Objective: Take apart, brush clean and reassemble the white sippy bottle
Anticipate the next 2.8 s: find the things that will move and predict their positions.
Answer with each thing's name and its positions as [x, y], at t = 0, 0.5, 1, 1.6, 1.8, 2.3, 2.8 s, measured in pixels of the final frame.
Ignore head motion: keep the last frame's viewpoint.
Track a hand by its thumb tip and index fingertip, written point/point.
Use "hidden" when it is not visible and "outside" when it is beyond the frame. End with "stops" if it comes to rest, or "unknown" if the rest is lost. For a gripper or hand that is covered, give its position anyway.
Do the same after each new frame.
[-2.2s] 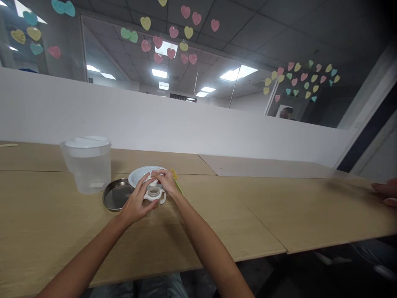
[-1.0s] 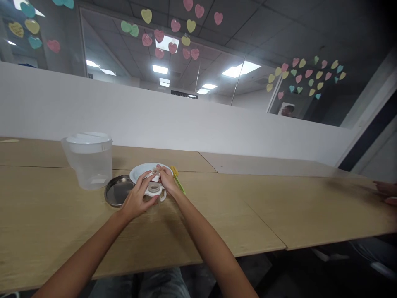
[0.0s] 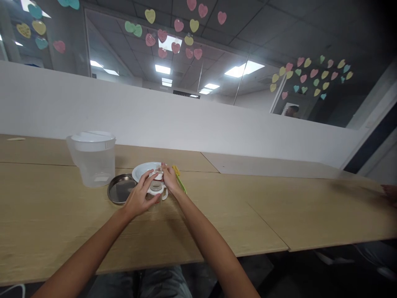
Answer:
left hand: [159, 192]/[158, 174] [159, 192]/[160, 175] [160, 191]/[158, 176] [159, 191]/[158, 178] [159, 190]/[158, 178] [158, 190]/[158, 178] [150, 187]/[149, 170]
right hand: [162, 162]/[160, 171] [160, 163]/[161, 169] [159, 170]/[164, 168] [159, 171]/[162, 175] [159, 171]/[162, 173] [159, 172]/[160, 173] [153, 174]/[155, 173]

